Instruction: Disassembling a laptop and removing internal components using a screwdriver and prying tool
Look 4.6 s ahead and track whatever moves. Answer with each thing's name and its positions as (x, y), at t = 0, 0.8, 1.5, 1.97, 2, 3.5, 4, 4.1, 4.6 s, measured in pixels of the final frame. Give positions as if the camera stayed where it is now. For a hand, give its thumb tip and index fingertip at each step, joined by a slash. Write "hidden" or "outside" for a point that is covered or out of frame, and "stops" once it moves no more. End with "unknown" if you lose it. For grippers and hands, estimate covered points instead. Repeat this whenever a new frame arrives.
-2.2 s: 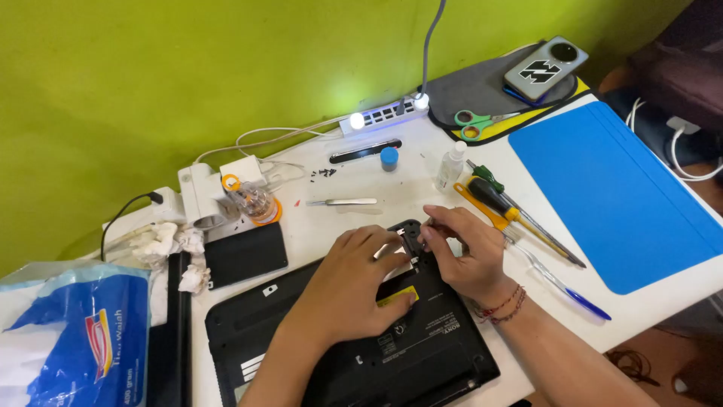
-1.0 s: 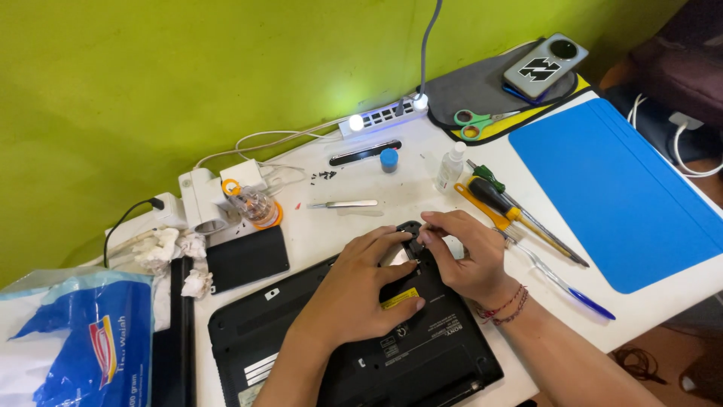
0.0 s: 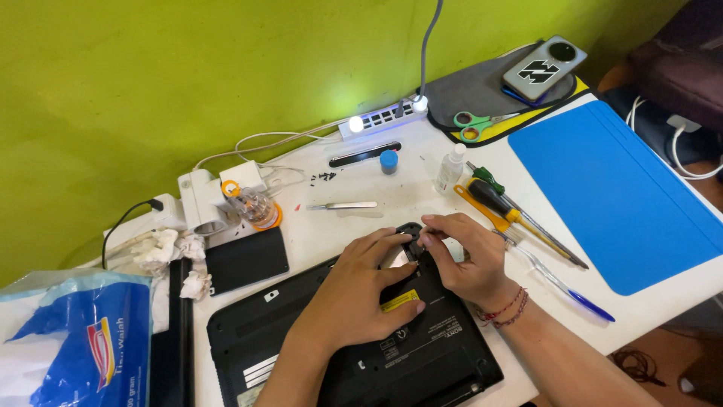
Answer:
right hand: (424, 233)/(426, 219) (425, 234)/(427, 220) (424, 233)/(426, 219) (422, 236)/(428, 219) (421, 236)/(429, 219) (429, 232)/(446, 217) (425, 233)/(443, 218) stops

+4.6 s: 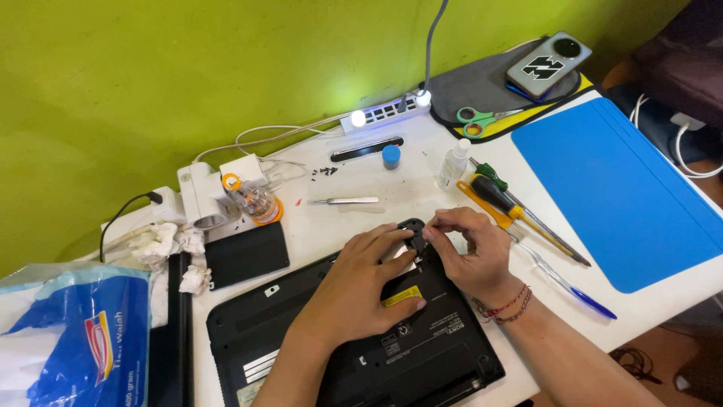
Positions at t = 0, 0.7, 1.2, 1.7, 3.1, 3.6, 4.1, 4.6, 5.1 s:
thin metal screwdriver bit: (430, 225) (425, 231) (426, 231) (425, 233) (420, 237) stops
right hand: (427, 230)/(442, 214) (419, 237)/(432, 218) (428, 239)/(437, 219) (422, 241)/(435, 220) (418, 246)/(424, 230) (418, 246)/(425, 232) (423, 242)/(420, 225) (418, 247)/(429, 229) (419, 244)/(427, 228)

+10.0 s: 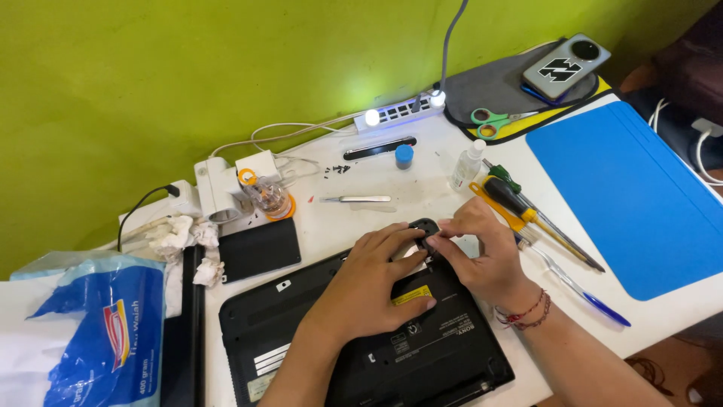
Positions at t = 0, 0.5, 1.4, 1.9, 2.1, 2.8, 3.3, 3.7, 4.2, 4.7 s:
thin metal screwdriver bit: (436, 234) (445, 234) (442, 202) (445, 192) stops
left hand: (431, 305)/(433, 253) (431, 304)/(428, 258) (432, 307)/(430, 268) (318, 223)/(314, 254) (247, 226)/(259, 267) (366, 316)/(349, 260) (313, 281)/(316, 263) (248, 316)/(250, 301) (237, 312)/(251, 303) (256, 301)/(262, 293)
right hand: (432, 238)/(442, 226) (451, 222)/(469, 211) (443, 215)/(448, 217) (436, 224)/(436, 225) (419, 232)/(415, 232) (407, 264)/(396, 254) (408, 252)/(412, 256) (412, 252)/(406, 232) (429, 240)/(419, 189) (419, 221)/(416, 193)

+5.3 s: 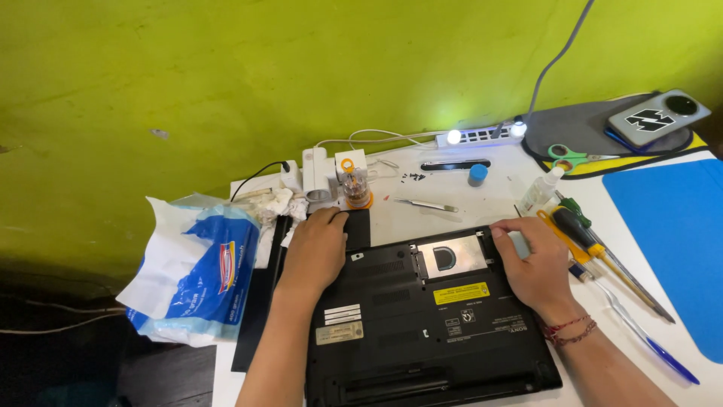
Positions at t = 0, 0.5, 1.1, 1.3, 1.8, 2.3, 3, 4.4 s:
black plastic drive bay cover: (348, 230) (344, 229) (339, 211) (354, 207) (421, 241) (459, 234) (459, 240) (462, 247)
left hand: (342, 234)/(346, 214) (343, 247)/(349, 210) (330, 209)/(333, 200) (340, 196)/(337, 173) (394, 227)/(389, 211) (433, 252)/(421, 232) (407, 244)/(418, 240) (407, 239)/(413, 249)
right hand: (494, 228)/(492, 229) (494, 227)/(492, 229) (496, 228)/(494, 230) (497, 226)/(496, 225) (490, 239)/(483, 235) (494, 239)/(507, 196) (493, 244)/(491, 241) (497, 236)/(500, 213)

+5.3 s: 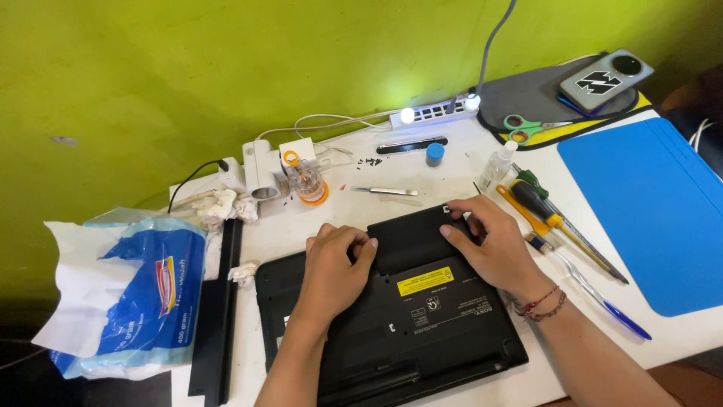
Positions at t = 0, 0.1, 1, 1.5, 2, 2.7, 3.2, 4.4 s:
left hand: (374, 243)/(372, 249) (373, 240)/(373, 248) (379, 251)/(369, 231) (380, 247)/(373, 232) (380, 247)/(376, 232) (378, 231)/(378, 231) (370, 228)/(368, 231) (369, 237)/(373, 232)
right hand: (444, 229)/(448, 205) (446, 225)/(448, 207) (442, 234)/(445, 201) (440, 234)/(432, 212) (442, 234)/(426, 218) (431, 235)/(418, 217) (430, 237)/(421, 216) (426, 247)/(430, 212)

